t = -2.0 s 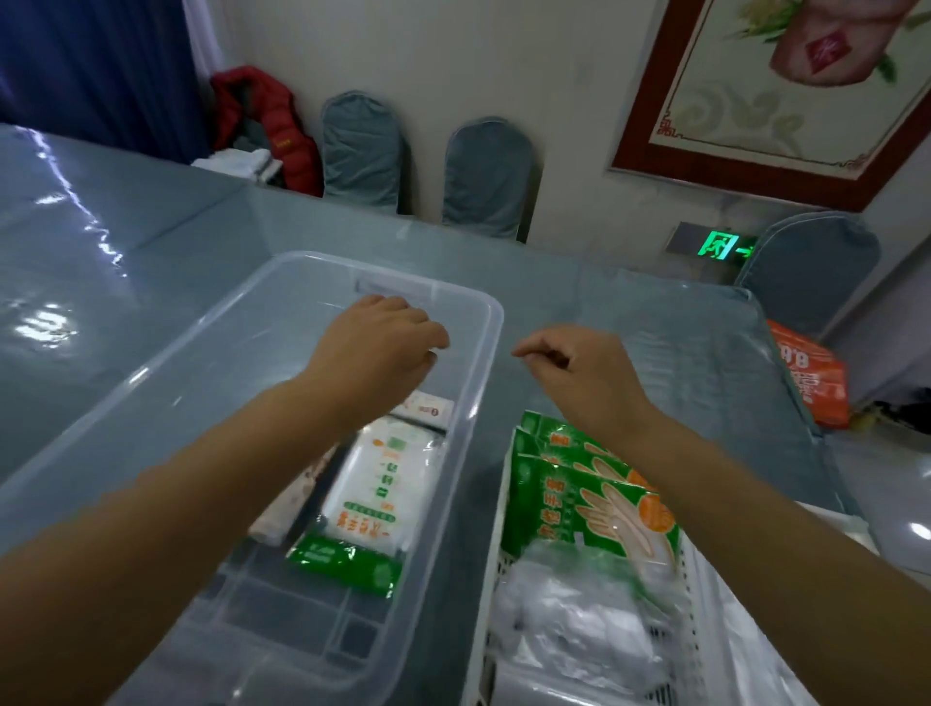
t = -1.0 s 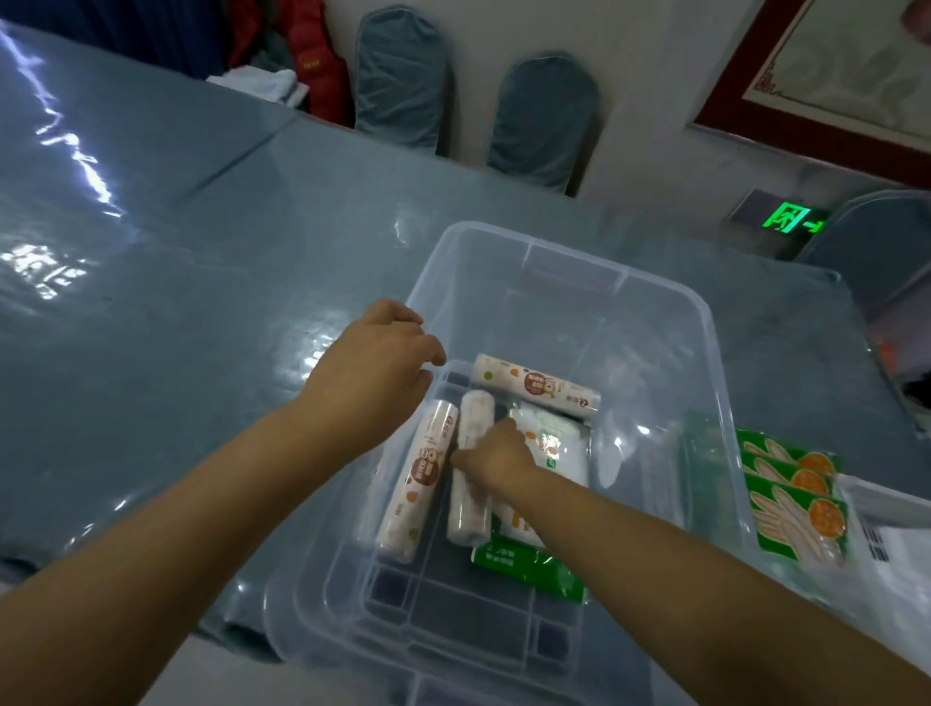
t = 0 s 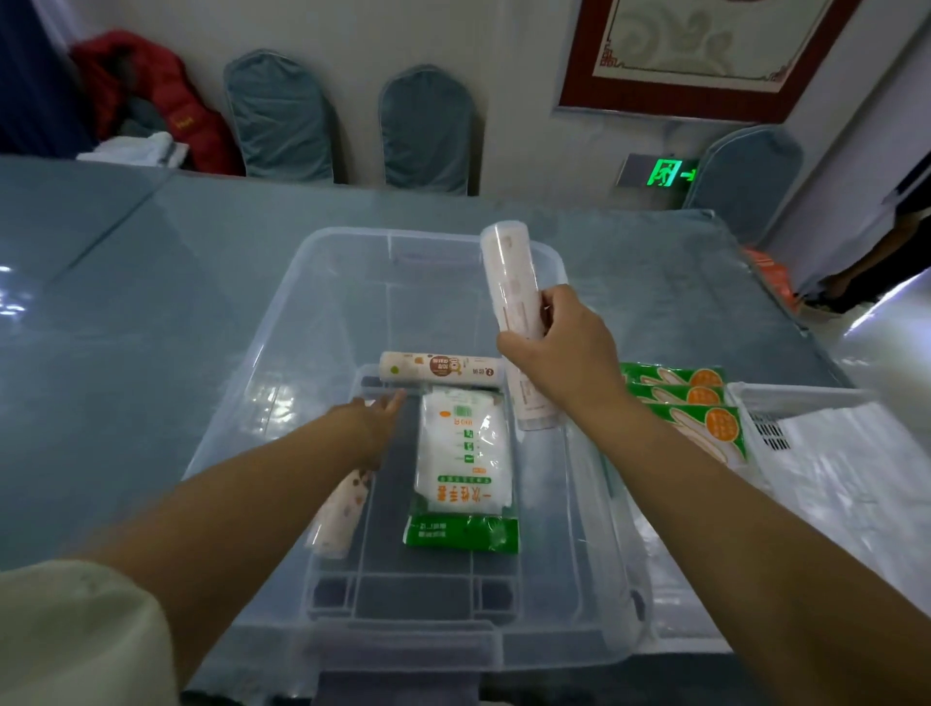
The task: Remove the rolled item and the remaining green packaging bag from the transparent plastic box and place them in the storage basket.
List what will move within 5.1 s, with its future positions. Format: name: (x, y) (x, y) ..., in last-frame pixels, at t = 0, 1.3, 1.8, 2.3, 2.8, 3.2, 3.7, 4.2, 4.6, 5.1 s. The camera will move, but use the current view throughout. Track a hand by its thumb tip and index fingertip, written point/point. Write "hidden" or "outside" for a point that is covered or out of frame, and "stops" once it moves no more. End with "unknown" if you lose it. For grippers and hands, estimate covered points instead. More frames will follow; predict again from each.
white roll with brown label: (519, 323) (859, 335) (798, 390) (732, 412) (728, 410) (741, 396) (696, 508) (665, 519) (680, 520) (680, 520)
white roll with brown label: (349, 492) (676, 354) (705, 499) (693, 563) stops
crumpled clear plastic bag: (685, 538) (685, 538) (685, 538) (699, 513) (693, 521) (679, 483) (679, 445) (690, 441) (676, 443) (670, 454)
left hand: (376, 464)/(393, 388) (761, 365)/(742, 352) (737, 516)/(732, 482) (721, 526)/(711, 500) (698, 526)/(694, 525) (680, 455)/(667, 455) (667, 429)/(660, 429) (676, 418)/(668, 420) (669, 417)/(650, 363) (678, 451)/(652, 383)
right hand: (495, 336)/(526, 311) (839, 338)/(850, 316) (799, 410)/(801, 382) (764, 441)/(750, 393) (761, 442)/(749, 397) (775, 434)/(773, 385) (752, 528)/(730, 484) (728, 528)/(705, 499) (719, 446)/(708, 390) (692, 448)/(681, 395)

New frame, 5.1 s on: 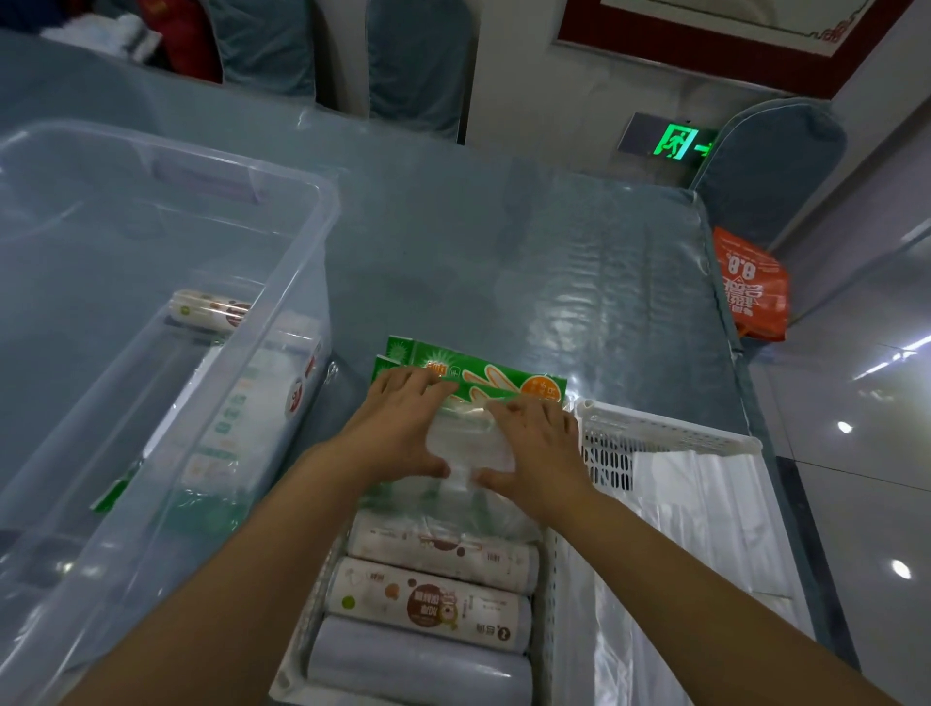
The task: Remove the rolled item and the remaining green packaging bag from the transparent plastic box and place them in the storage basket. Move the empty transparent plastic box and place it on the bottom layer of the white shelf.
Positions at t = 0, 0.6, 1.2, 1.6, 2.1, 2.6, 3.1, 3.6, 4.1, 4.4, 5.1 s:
transparent plastic storage box: (138, 378) (138, 378) (138, 378) (138, 378) (138, 378) (138, 378) (138, 378) (138, 378) (160, 381) (308, 364) outside
crumpled clear plastic bag: (458, 469) (462, 467) (487, 480) (489, 485) (481, 484) (467, 484) (408, 505) (408, 505) hidden hidden hidden
left hand: (449, 469)/(454, 381) (424, 431)/(429, 386) (449, 497)/(482, 405) (452, 503)/(485, 409) (443, 489)/(477, 401) (427, 474)/(454, 397) (135, 350)/(167, 284) outside outside outside unknown
right hand: (471, 469)/(487, 402) (488, 440)/(506, 453) (519, 391)/(513, 356) (506, 380)/(479, 370) (491, 421)/(489, 402) (494, 450)/(487, 415) (319, 372)/(303, 353) (144, 398)/(193, 366) (176, 456)/(205, 439) outside unknown

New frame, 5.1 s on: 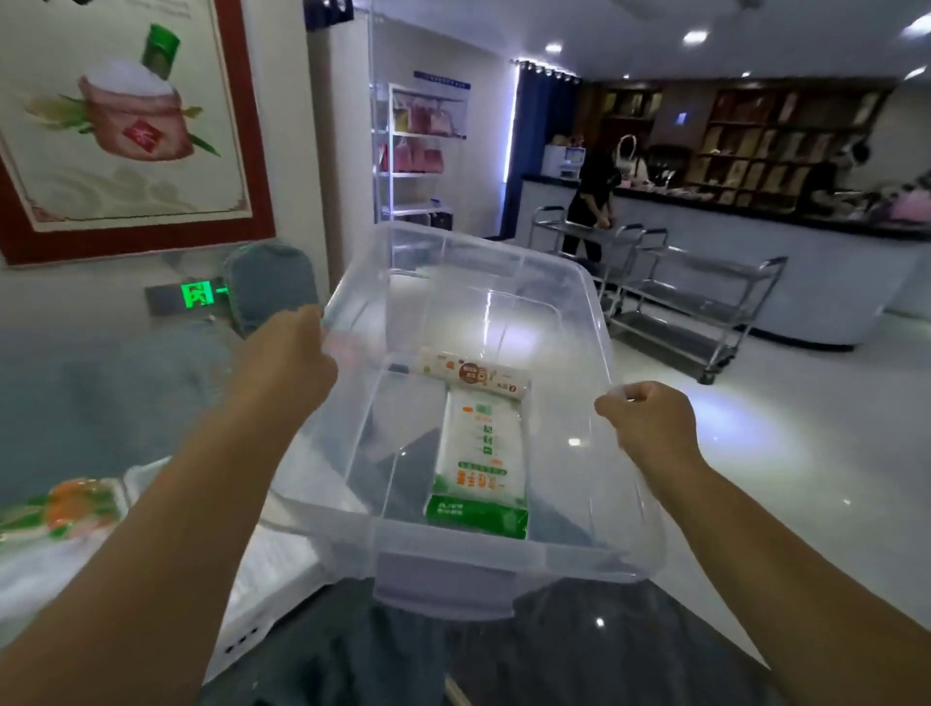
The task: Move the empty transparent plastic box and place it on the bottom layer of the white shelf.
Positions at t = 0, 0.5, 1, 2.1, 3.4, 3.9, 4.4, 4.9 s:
transparent plastic storage box: (465, 422) (557, 388) (578, 359) (532, 296) (484, 250) (473, 236) (457, 227) (451, 220)
left hand: (318, 354)/(327, 326) (475, 328)/(477, 320) (525, 316)/(521, 313) (505, 271)/(496, 268) (464, 229)/(460, 228) (458, 217)/(455, 217) (444, 211)/(440, 211) (438, 205)/(434, 205)
right hand: (598, 395)/(605, 398) (646, 358)/(650, 357) (644, 333)/(648, 331) (570, 266)/(571, 266) (505, 228)/(507, 228) (492, 217)/(493, 218) (473, 208)/(474, 207) (466, 203)/(466, 202)

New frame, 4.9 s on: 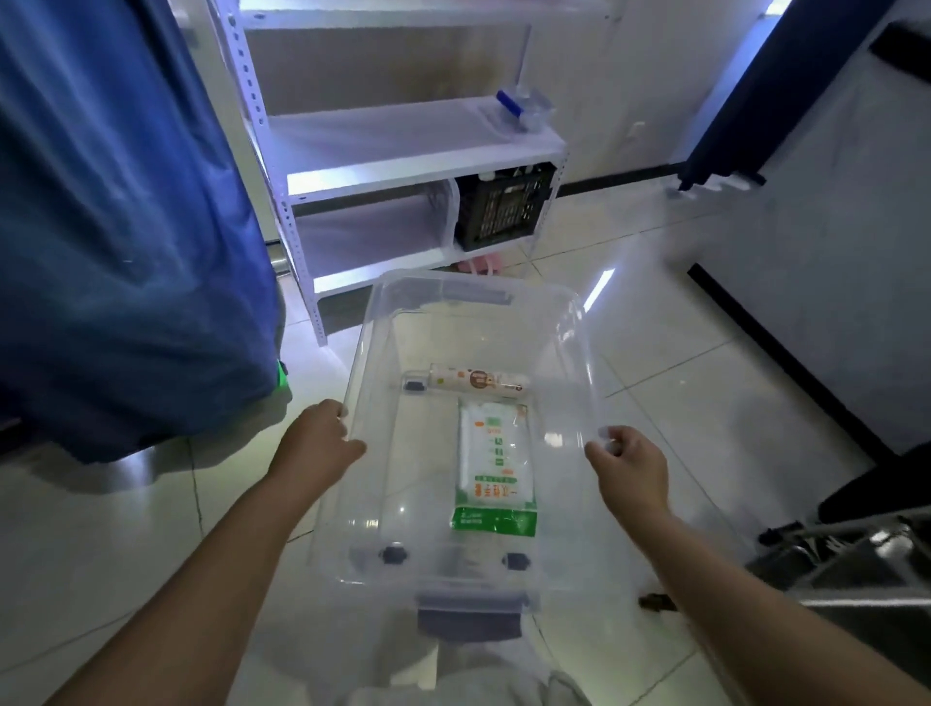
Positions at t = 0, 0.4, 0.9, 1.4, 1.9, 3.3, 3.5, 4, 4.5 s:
transparent plastic storage box: (473, 444) (461, 295) (408, 250) (379, 245) (369, 238) (370, 228) (369, 238) (359, 235) (352, 230)
transparent plastic box lid: (444, 214) (444, 214) (444, 214) (444, 214) (444, 214) (429, 216) (422, 220) (404, 238) (374, 252)
left hand: (361, 445)/(347, 416) (380, 304)/(364, 296) (343, 259)/(329, 260) (322, 251)/(314, 252) (320, 244)/(321, 239) (346, 274)/(334, 278) (340, 277)/(337, 273) (331, 278)/(332, 274) (328, 270)/(333, 272)
right hand: (590, 444)/(595, 437) (542, 283)/(544, 281) (471, 235)/(474, 235) (429, 230)/(431, 230) (413, 223)/(415, 219) (415, 216)/(420, 211) (403, 223)/(410, 217) (356, 255)/(368, 244) (339, 282)/(339, 270)

